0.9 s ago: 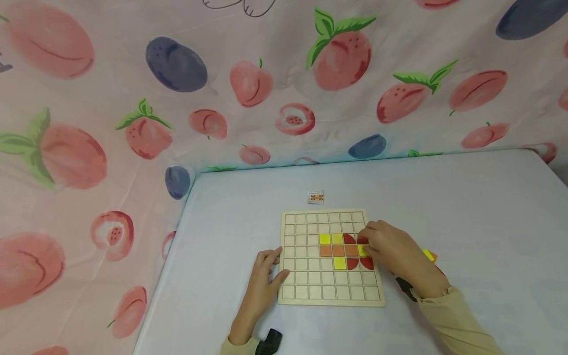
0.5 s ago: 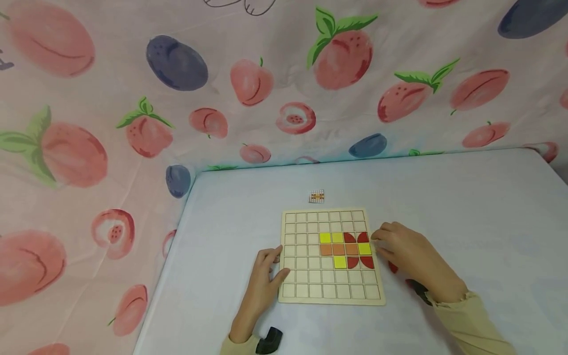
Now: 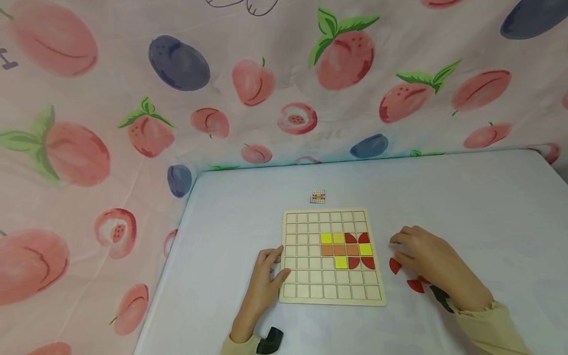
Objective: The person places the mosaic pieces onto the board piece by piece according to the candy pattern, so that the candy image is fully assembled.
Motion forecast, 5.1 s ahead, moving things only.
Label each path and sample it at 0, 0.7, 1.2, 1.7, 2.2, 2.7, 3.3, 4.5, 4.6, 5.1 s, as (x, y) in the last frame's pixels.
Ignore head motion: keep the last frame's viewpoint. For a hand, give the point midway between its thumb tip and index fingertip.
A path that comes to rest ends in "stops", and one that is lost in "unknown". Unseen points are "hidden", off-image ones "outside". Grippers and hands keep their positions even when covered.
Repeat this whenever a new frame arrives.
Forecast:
yellow square tile: (427, 257) (427, 257) (426, 255) (428, 253) (427, 252) (416, 249) (391, 249) (347, 249) (344, 249) (334, 253)
right hand: (393, 254) (411, 264) (417, 260) (420, 256) (420, 255) (415, 250) (390, 250) (347, 247) (344, 247) (334, 251)

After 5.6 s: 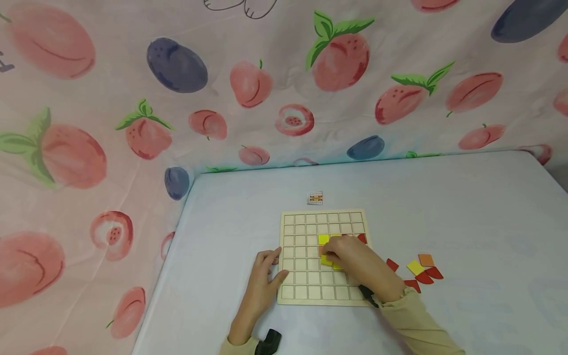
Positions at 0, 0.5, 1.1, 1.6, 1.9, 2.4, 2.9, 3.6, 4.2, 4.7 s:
right hand: (325, 256) (324, 262) (326, 264) (327, 261) (339, 256) (361, 254) (382, 257) (389, 268) stops

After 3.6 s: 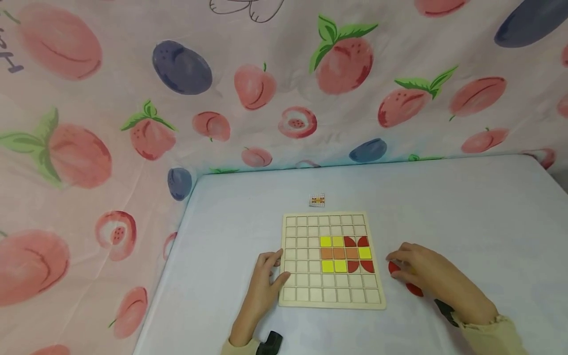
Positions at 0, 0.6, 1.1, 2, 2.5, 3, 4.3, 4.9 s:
red quarter-circle tile: (393, 267) (392, 267) (392, 264) (356, 253) (340, 246) (325, 240) (314, 243) (314, 242)
right hand: (391, 271) (387, 273) (387, 271) (357, 253) (340, 245) (326, 240) (315, 241) (321, 240)

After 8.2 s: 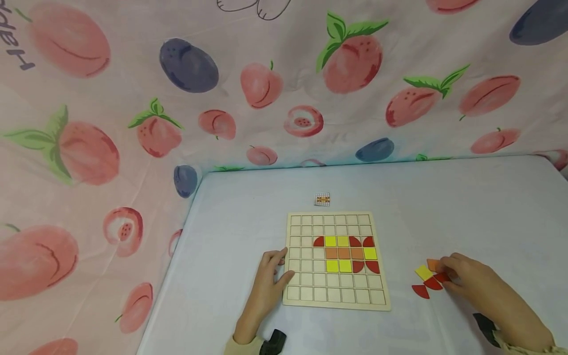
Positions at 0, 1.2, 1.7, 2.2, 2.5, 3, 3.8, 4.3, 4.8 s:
red quarter-circle tile: (442, 277) (398, 258) (374, 254) (350, 254) (337, 255) (325, 257) (317, 260) (319, 265) (319, 265)
right hand: (441, 281) (398, 264) (375, 260) (351, 258) (336, 256) (324, 260) (316, 264) (319, 266) (321, 266)

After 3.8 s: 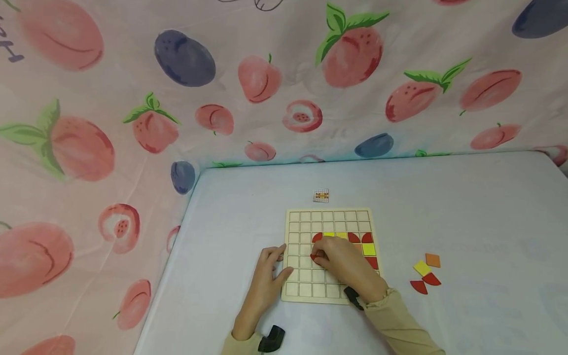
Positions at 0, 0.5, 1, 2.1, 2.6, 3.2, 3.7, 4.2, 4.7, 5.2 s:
right hand: (315, 260) (318, 263) (320, 263) (364, 257) (385, 261) (405, 270) (416, 272) (422, 267) (428, 263) (428, 263)

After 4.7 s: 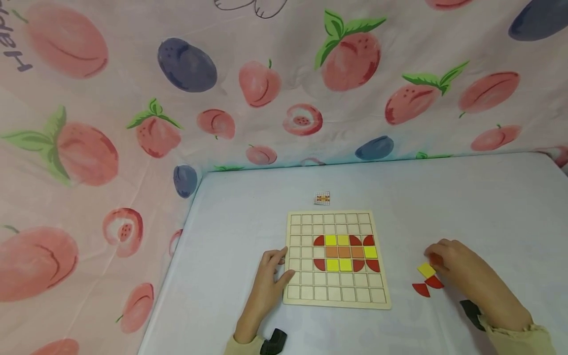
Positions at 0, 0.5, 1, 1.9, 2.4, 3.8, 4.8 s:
orange square tile: (436, 259) (439, 257) (422, 255) (375, 246) (356, 248) (324, 251) (320, 253)
right hand: (430, 265) (429, 265) (412, 264) (370, 255) (351, 248) (319, 248) (317, 252)

